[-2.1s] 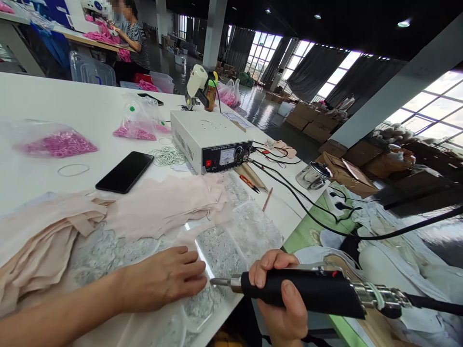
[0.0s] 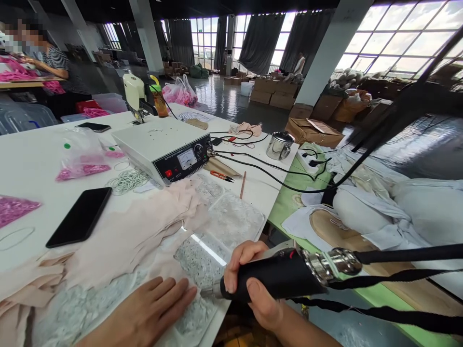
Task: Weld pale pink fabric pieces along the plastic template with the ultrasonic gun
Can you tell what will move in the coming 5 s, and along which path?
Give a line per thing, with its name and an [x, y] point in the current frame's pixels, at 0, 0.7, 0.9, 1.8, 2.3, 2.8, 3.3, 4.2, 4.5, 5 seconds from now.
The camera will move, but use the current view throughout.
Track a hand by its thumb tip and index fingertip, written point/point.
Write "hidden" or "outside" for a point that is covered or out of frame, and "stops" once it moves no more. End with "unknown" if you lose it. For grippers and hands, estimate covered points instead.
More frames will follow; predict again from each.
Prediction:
black ultrasonic welding gun: [279, 276] [260, 275] [259, 276] [262, 272] [251, 269] [257, 267] [275, 281] [274, 287] [274, 288] [250, 274]
pale pink fabric piece: [163, 313] outside outside [160, 315] [159, 317] [158, 319] [163, 318] [168, 327] [170, 324] [167, 329]
left hand: [158, 304]/[196, 293] [176, 306]/[195, 298] [175, 306]/[197, 296] [161, 307]/[194, 296] [160, 309]/[193, 296] [161, 311]/[194, 300] outside/[181, 326] [154, 334]/[188, 308] [157, 332]/[188, 306] [158, 332]/[189, 308]
right hand: [250, 279]/[244, 265] [240, 273]/[233, 263] [238, 272]/[231, 262] [237, 276]/[232, 262] [227, 271]/[223, 257] [233, 265]/[228, 258] [243, 287]/[236, 272] unknown

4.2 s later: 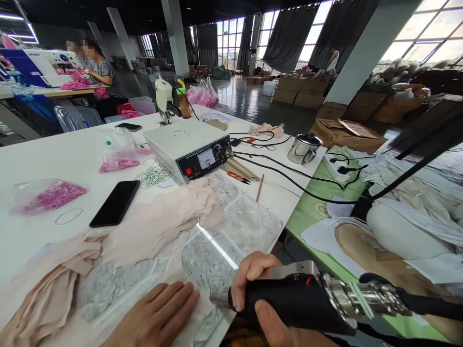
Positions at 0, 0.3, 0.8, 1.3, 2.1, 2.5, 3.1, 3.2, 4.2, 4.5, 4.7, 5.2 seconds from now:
black ultrasonic welding gun: [290, 298] [290, 300] [265, 281] [258, 279] [274, 290] [270, 277] [259, 269] [267, 278] [250, 270] [246, 268] [245, 268] [265, 281]
pale pink fabric piece: [181, 313] [183, 311] [180, 315] [180, 316] [185, 314] [187, 313] [183, 313] [184, 313] [191, 309] [190, 309] [191, 307] [188, 312]

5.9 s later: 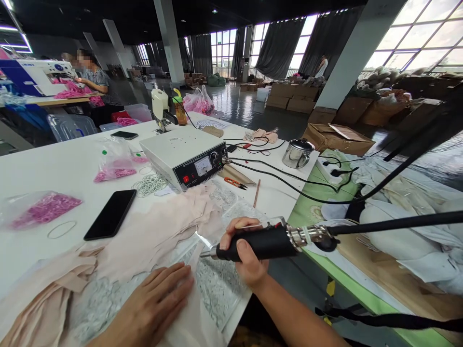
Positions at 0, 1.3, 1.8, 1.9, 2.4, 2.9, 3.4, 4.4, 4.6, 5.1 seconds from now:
black ultrasonic welding gun: [262, 244] [247, 233] [273, 255] [276, 285] [287, 321] [288, 335] [289, 338] [264, 299] [256, 296] [256, 289]
pale pink fabric piece: [184, 318] [189, 319] [188, 322] [187, 326] [188, 329] [189, 332] [188, 328] [186, 346] outside [188, 342]
left hand: [179, 298]/[195, 284] [183, 297]/[195, 287] [182, 300]/[194, 288] [183, 300]/[194, 290] [180, 332]/[192, 303] [179, 337]/[198, 305] [178, 342]/[198, 306] outside/[198, 311] stops
right hand: [238, 239]/[237, 232] [223, 229]/[226, 222] [248, 259]/[242, 246] [257, 294]/[248, 274] [246, 335]/[241, 298] outside/[244, 311] outside/[245, 316] [243, 302]/[233, 281] [236, 296]/[227, 278] [234, 289]/[227, 273]

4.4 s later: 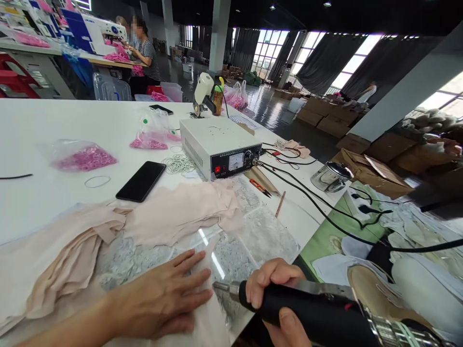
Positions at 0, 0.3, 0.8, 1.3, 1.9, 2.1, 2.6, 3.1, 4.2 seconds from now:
black ultrasonic welding gun: [315, 316] [312, 311] [307, 303] [311, 304] [316, 329] [318, 339] [319, 342] [319, 345] outside
pale pink fabric piece: [195, 326] [197, 327] [198, 322] [198, 314] [197, 308] [197, 309] [195, 307] [193, 309] [189, 307]
left hand: [190, 325]/[211, 297] [189, 324]/[212, 295] [190, 324]/[213, 297] [190, 319]/[215, 295] [194, 281]/[212, 275] [200, 284]/[212, 275] [206, 286]/[210, 268] [204, 294]/[215, 258] [198, 270]/[201, 275]
right hand: [288, 310]/[274, 285] [284, 302]/[273, 280] [278, 293]/[268, 274] [279, 300]/[270, 279] unknown

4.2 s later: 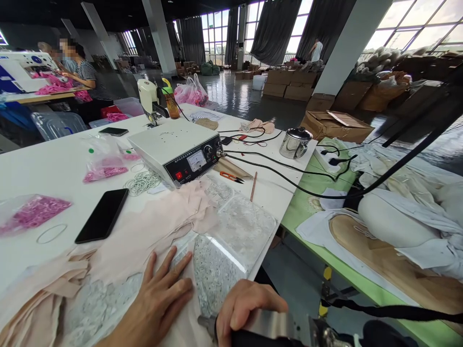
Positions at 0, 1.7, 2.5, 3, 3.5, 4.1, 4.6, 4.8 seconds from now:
black ultrasonic welding gun: [279, 337] [272, 284] [255, 282] [258, 267] [257, 263] [250, 252] [270, 249] [274, 248]
pale pink fabric piece: [177, 328] [184, 333] [186, 328] [190, 326] [190, 322] [191, 319] outside outside
left hand: [181, 286]/[187, 289] [184, 303]/[186, 310] [184, 303]/[190, 306] [185, 303]/[193, 305] [186, 305]/[194, 306] [185, 306]/[192, 307] [174, 313]/[189, 307] [165, 293]/[172, 286]
right hand: [247, 334]/[230, 327] [245, 304]/[232, 280] [222, 279]/[217, 274] [228, 269]/[225, 258] [221, 265]/[221, 256] [219, 250]/[217, 245] [240, 247]/[237, 243] [255, 242]/[253, 241]

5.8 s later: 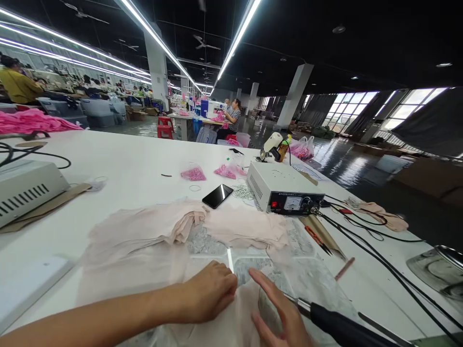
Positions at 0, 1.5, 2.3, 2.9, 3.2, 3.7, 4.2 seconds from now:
pale pink fabric piece: [213, 323] [148, 270] [155, 269] [154, 267] [151, 266] [132, 270] [198, 306]
left hand: [238, 307]/[239, 295] [114, 277]/[144, 282] unknown

